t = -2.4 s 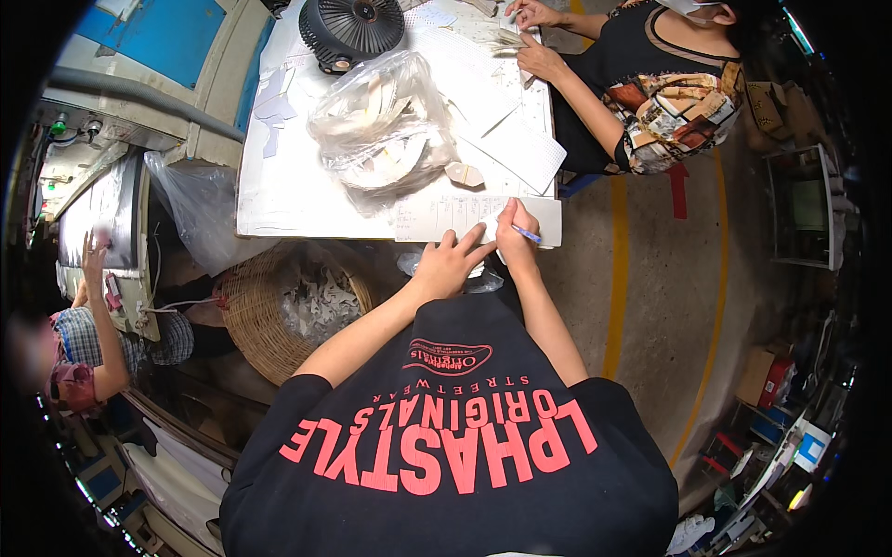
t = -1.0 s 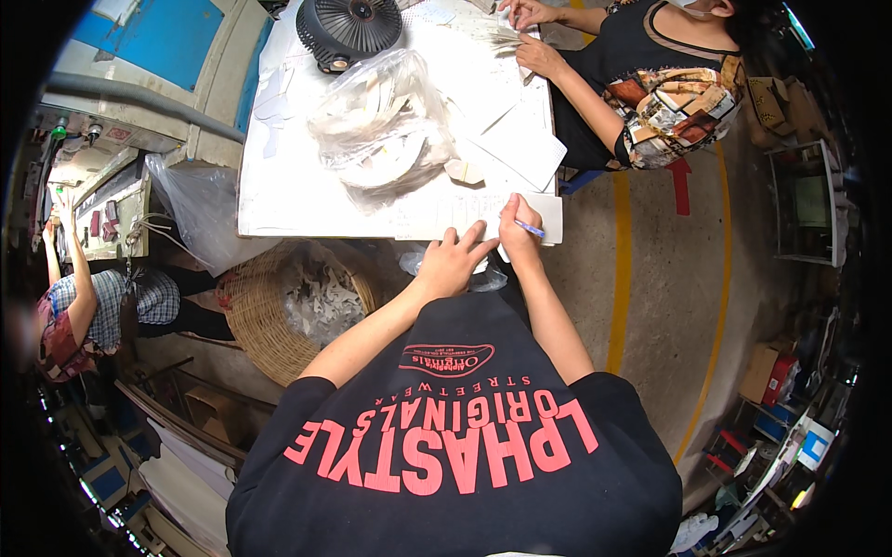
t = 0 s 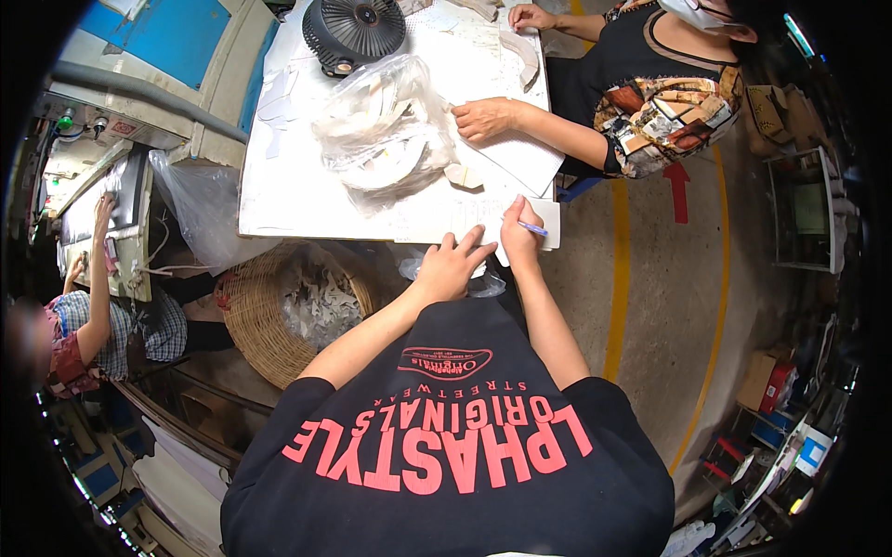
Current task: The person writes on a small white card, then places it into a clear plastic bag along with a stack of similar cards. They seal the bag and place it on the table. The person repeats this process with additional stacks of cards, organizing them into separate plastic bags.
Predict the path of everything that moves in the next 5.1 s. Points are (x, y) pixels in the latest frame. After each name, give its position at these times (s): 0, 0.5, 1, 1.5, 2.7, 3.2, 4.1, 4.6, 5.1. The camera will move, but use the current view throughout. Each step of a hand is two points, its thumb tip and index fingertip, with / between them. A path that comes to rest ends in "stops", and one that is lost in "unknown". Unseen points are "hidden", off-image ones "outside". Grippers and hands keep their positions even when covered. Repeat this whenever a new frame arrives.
blue ballpoint pen: (531, 228) (523, 243) (522, 240) (526, 238) (531, 246) (531, 246) (535, 246) stops
right hand: (517, 197)/(509, 210) (502, 211)/(497, 227) (501, 209)/(498, 224) (506, 207)/(502, 220) (507, 216)/(504, 229) (511, 215)/(506, 230) (518, 215)/(512, 228) stops

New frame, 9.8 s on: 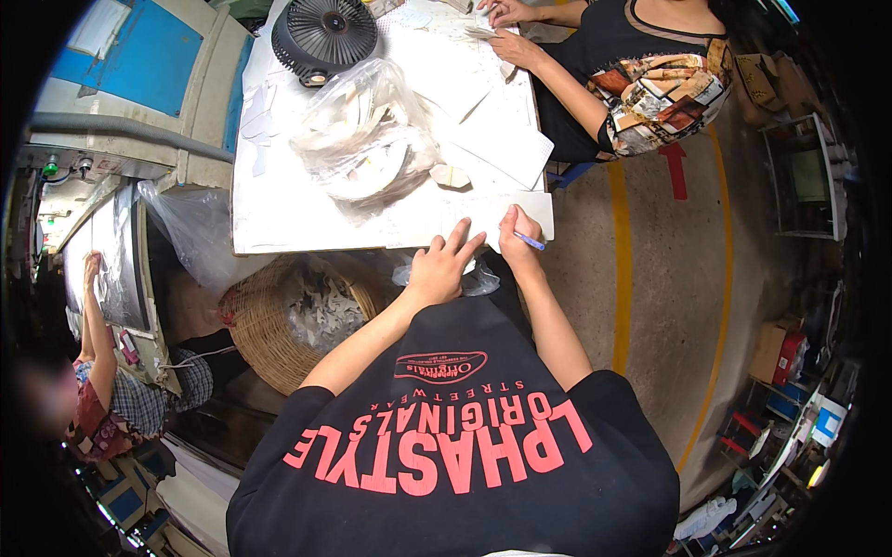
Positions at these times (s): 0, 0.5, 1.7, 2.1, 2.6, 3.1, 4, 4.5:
blue ballpoint pen: (528, 240) (529, 239) (554, 231) (547, 239) (530, 224) (522, 222) (516, 227) (515, 226)
long white card with handwriting: (468, 219) (468, 219) (458, 220) (458, 222) (441, 215) stops
left hand: (452, 277)/(482, 236) (452, 276)/(482, 235) (457, 272)/(478, 232) (467, 268)/(493, 233) (464, 263)/(489, 233) (451, 267)/(482, 233) stops
right hand: (510, 206)/(506, 221) (512, 206)/(508, 217) (536, 198)/(522, 216) (538, 203)/(519, 213) (513, 190)/(506, 201) (506, 190)/(500, 197) (500, 195)/(495, 202) (498, 194)/(494, 201)

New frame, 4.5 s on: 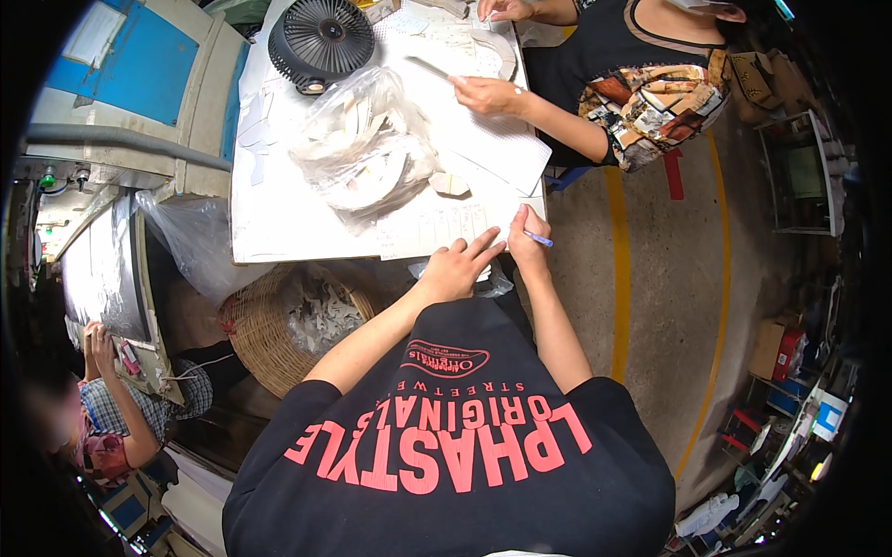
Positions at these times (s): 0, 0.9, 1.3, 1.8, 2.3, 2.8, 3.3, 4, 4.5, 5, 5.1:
blue ballpoint pen: (537, 238) (536, 247) (540, 247) (544, 246) (549, 246) (551, 248) (555, 246) (557, 247) (558, 248) (562, 240) (553, 246)
right hand: (519, 207)/(515, 214) (515, 216)/(511, 229) (520, 215)/(516, 228) (526, 213)/(519, 225) (530, 215)/(524, 228) (535, 214)/(528, 229) (539, 214)/(531, 228) (543, 214)/(535, 226) (544, 214)/(534, 228) (547, 206)/(540, 221) (535, 206)/(534, 221)

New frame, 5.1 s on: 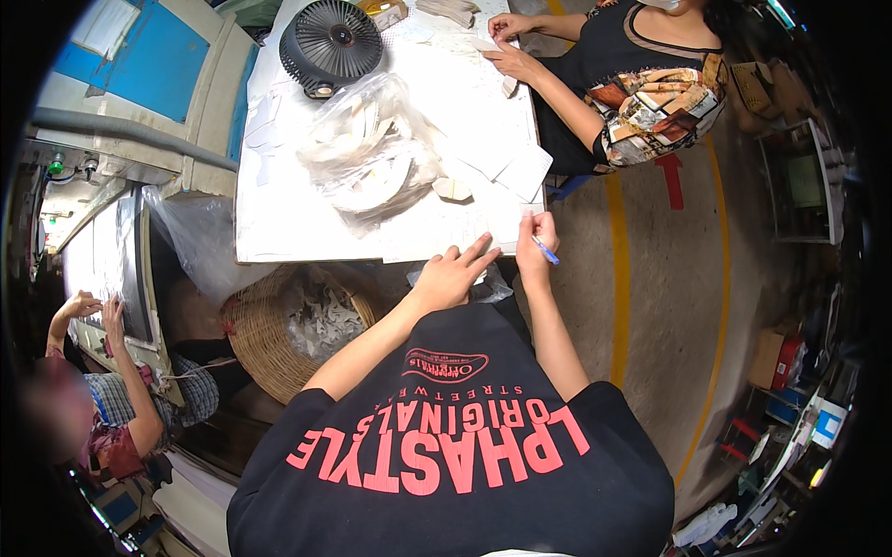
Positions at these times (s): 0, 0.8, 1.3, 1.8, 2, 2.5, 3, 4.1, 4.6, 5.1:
blue ballpoint pen: (545, 251) (515, 221) (535, 220) (504, 229) (503, 231) (508, 238) (513, 223) (322, 148) (126, 123) hidden
long white card with handwriting: (463, 233) (458, 231) (454, 231) (449, 230) (451, 230) (453, 231) (394, 269) (217, 265) (127, 231) (37, 203)
white smartphone: hidden hidden (387, 271) (377, 262) (376, 263) (383, 272) (364, 343) (252, 325) (152, 282) (64, 249)
empty clear plastic bag: (486, 288) (471, 286) (426, 290) (420, 279) (421, 280) (430, 280) (411, 313) (310, 294) (206, 275) (90, 235)
left hand: (461, 286)/(496, 250) (451, 285)/(473, 254) (394, 286)/(402, 263) (390, 259)/(390, 249) (390, 256)/(390, 248) (390, 258)/(389, 254) (333, 325)/(332, 317) (204, 304)/(209, 280) (109, 270)/(118, 242) (24, 250)/(37, 216)
right hand: (527, 211)/(527, 225) (500, 195)/(494, 211) (532, 222)/(530, 217) (496, 236)/(523, 222) (498, 242)/(522, 224) (505, 253)/(517, 225) (515, 242)/(514, 209) (311, 171)/(314, 177) (124, 140)/(131, 137) unknown

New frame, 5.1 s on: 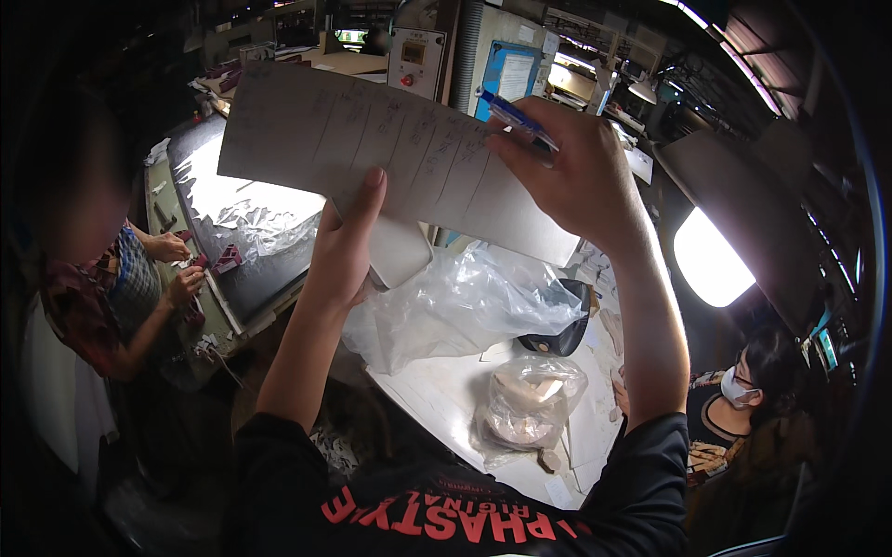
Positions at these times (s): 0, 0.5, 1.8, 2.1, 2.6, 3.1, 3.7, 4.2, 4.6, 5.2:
blue ballpoint pen: (516, 118) hidden hidden hidden (628, 430) (561, 480) (583, 527) (638, 519) (663, 513) (691, 504)
long white card with handwriting: (397, 153) (404, 77) outside outside hidden hidden hidden hidden hidden hidden
white smartphone: (394, 248) (387, 158) (421, 33) (433, 33) (431, 355) (441, 436) outside (668, 552) (688, 519) (731, 453)
empty clear plastic bag: (453, 306) (440, 256) (444, 164) (456, 176) (490, 382) (511, 469) outside outside (684, 536) (735, 468)
small white label pad: hidden hidden hidden hidden hidden (567, 484) (597, 532) hidden hidden hidden
left hand: (377, 169)/(386, 159) (371, 98)/(387, 106) outside (425, 2)/(435, 8) (433, 316)/(447, 311) (451, 393)/(469, 381) outside/(599, 555) (681, 544)/(680, 544) (696, 512)/(695, 512) (733, 440)/(732, 438)
right hand: (495, 145)/(507, 126) outside outside outside (615, 418)/(616, 401) (546, 492)/(566, 480) (567, 530)/(586, 524) outside outside (689, 497)/(681, 507)

